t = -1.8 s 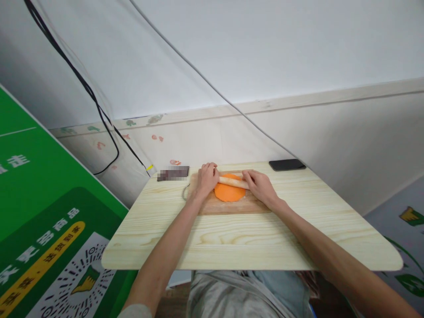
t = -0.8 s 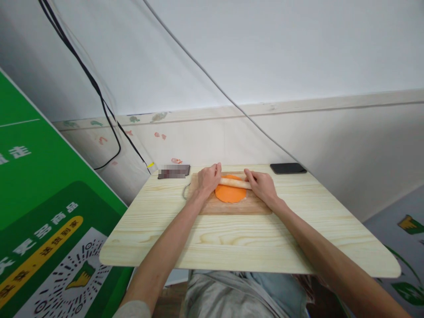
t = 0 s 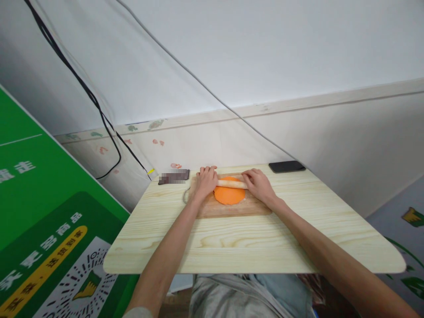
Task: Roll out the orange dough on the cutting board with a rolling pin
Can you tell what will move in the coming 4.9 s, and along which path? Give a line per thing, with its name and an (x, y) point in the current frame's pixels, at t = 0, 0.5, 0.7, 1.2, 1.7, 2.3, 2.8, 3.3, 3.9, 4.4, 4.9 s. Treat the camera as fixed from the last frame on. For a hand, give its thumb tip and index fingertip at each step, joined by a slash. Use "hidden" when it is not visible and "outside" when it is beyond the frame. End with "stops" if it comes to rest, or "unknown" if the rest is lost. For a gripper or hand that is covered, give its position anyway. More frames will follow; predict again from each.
wooden rolling pin: (233, 185) (232, 186) (230, 190) (230, 191) (229, 181) (230, 194) (230, 185) (231, 195) (230, 183) (234, 182) (233, 188)
right hand: (244, 175)/(241, 176) (242, 177)/(240, 179) (242, 184)/(242, 188) (242, 183)/(241, 183) (238, 171)/(239, 172) (245, 192)/(246, 182) (240, 175)/(240, 173) (241, 192)/(241, 179) (229, 176)/(229, 169) (220, 176)/(222, 168) (221, 186)/(222, 175)

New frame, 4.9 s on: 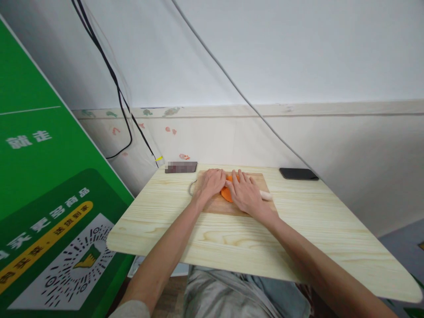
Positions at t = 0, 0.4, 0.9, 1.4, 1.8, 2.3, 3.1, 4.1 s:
left hand: (222, 172)/(222, 177) (223, 172)/(223, 178) (221, 171)/(222, 178) (222, 170)/(223, 177) (221, 171)/(223, 178) (217, 172)/(223, 174) (215, 176)/(225, 175) (219, 176)/(226, 178)
right hand: (229, 183)/(231, 172) (232, 171)/(233, 172) (229, 186)/(233, 175) (234, 170)/(235, 171) (234, 177)/(236, 173) (233, 183)/(234, 174) (246, 176)/(245, 174) (252, 178)/(247, 179)

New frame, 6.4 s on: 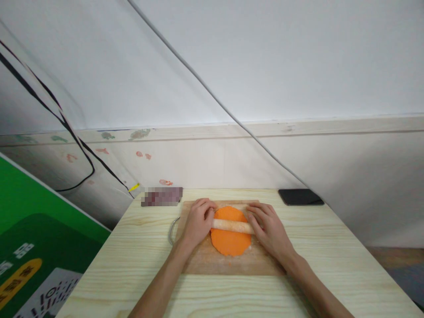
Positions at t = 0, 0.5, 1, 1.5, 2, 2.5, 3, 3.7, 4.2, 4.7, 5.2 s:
wooden rolling pin: (235, 227) (236, 227) (236, 226) (236, 226) (236, 225) (236, 225) (233, 222) (232, 241) (232, 225) (231, 221) (232, 249)
left hand: (210, 208)/(217, 210) (210, 208)/(217, 210) (210, 208)/(217, 211) (209, 207)/(217, 211) (209, 207)/(217, 210) (209, 207)/(216, 211) (208, 208)/(214, 203) (207, 236)/(210, 218) (211, 213)/(210, 202) (211, 209)/(214, 200) (211, 247)/(213, 226)
right hand: (250, 214)/(244, 212) (253, 215)/(252, 216) (254, 217)/(253, 220) (256, 219)/(254, 221) (253, 217)/(251, 219) (253, 217)/(252, 219) (250, 212)/(244, 201) (252, 243)/(251, 221) (249, 220)/(245, 208) (249, 216)/(244, 207) (254, 260)/(252, 230)

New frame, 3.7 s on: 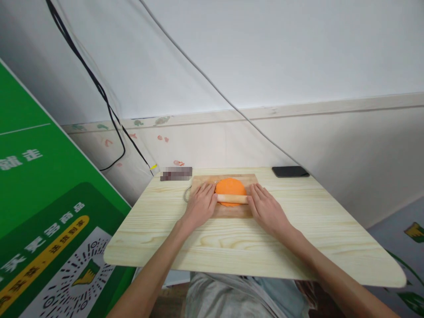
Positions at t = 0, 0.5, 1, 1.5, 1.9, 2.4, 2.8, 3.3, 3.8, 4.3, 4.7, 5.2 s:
wooden rolling pin: (233, 199) (233, 191) (233, 189) (233, 202) (234, 202) (232, 187) (232, 183) (232, 181) (231, 180) (230, 184) stops
left hand: (214, 194)/(216, 185) (216, 181)/(216, 176) (217, 180)/(219, 175) (217, 199)/(218, 189) (217, 198)/(218, 187) (216, 176)/(215, 172) (213, 172)/(214, 173) stops
right hand: (248, 197)/(248, 186) (246, 184)/(244, 179) (246, 182)/(243, 179) (249, 207)/(248, 190) (246, 206)/(246, 187) (241, 176)/(242, 172) (239, 171)/(241, 173) (241, 167)/(243, 170) (243, 168)/(243, 172) (245, 178)/(244, 174) (235, 194)/(244, 182) (237, 190)/(242, 181)

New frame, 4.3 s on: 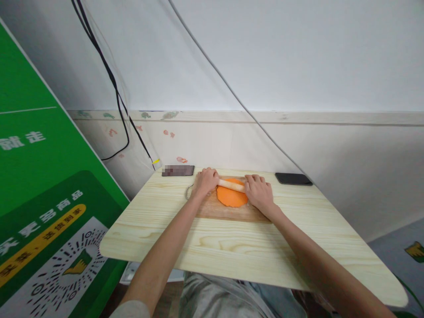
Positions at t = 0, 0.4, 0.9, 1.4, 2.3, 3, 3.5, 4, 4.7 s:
wooden rolling pin: (233, 185) (231, 190) (232, 188) (234, 182) (233, 185) (231, 192) (229, 195) (226, 195) (223, 196)
right hand: (248, 181)/(247, 178) (238, 196)/(247, 185) (240, 193)/(245, 184) (247, 177)/(246, 175) (248, 186)/(247, 180) (246, 205)/(242, 189) (247, 216)/(236, 193) (233, 202)/(230, 203) (222, 204)/(222, 189)

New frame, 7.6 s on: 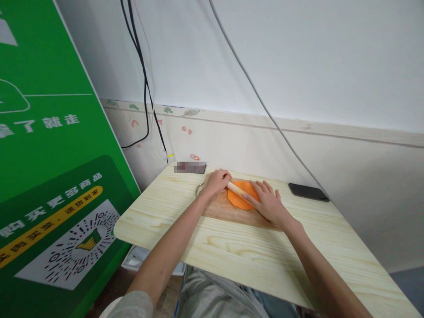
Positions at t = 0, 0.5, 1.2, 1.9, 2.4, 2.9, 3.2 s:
wooden rolling pin: (242, 193) (246, 193) (256, 181) (256, 178) (261, 175) stops
orange dough disc: (243, 195) (243, 195) (244, 195) (242, 191) (238, 180) stops
left hand: (227, 176)/(231, 179) (230, 176)/(231, 183) (230, 174)/(232, 180) (238, 186)/(238, 176) (236, 174)/(229, 170) (235, 170)/(229, 166) (241, 181)/(232, 167)
right hand: (246, 192)/(248, 183) (255, 189)/(253, 187) (262, 189)/(261, 187) (263, 188)/(263, 187) (266, 186)/(265, 185) stops

